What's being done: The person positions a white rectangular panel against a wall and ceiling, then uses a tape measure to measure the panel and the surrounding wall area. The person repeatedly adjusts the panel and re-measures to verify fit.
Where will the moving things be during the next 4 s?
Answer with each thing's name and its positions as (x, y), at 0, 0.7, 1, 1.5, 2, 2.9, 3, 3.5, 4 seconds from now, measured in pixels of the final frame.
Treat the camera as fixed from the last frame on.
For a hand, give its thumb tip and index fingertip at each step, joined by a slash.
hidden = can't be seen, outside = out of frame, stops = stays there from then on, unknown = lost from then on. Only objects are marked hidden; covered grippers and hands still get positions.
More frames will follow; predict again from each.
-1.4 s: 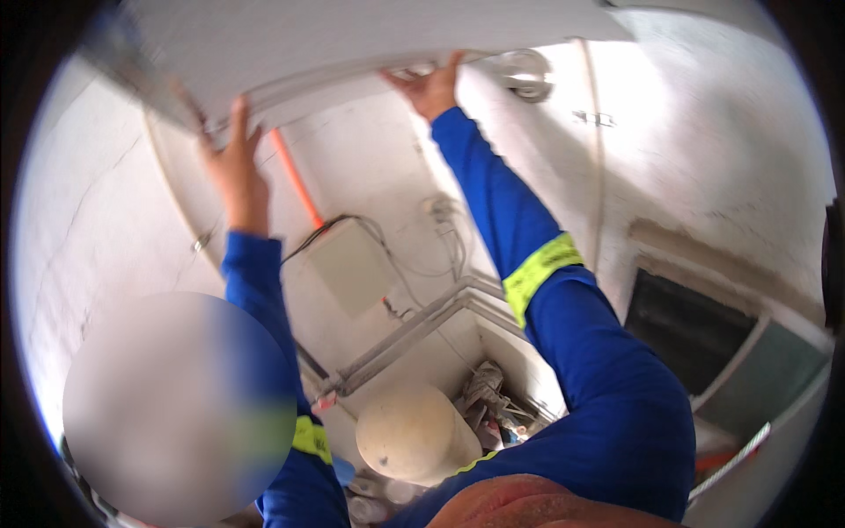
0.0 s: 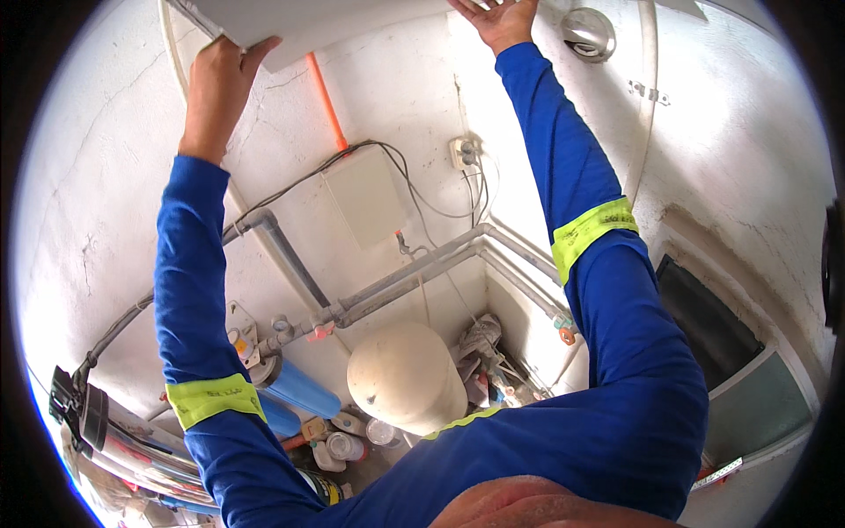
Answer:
white rectangular panel: (330, 16) (325, 2) outside outside outside outside (356, 21) hidden hidden
left hand: (271, 38)/(254, 35) (267, 22)/(238, 40) (269, 18)/(240, 28) (262, 27)/(233, 46) (255, 27)/(229, 51) (264, 16)/(249, 4) (273, 13)/(254, 1) (246, 14)/(237, 8) (260, 29)/(199, 27)
right hand: outside outside outside outside outside/(634, 6) outside outside outside outside

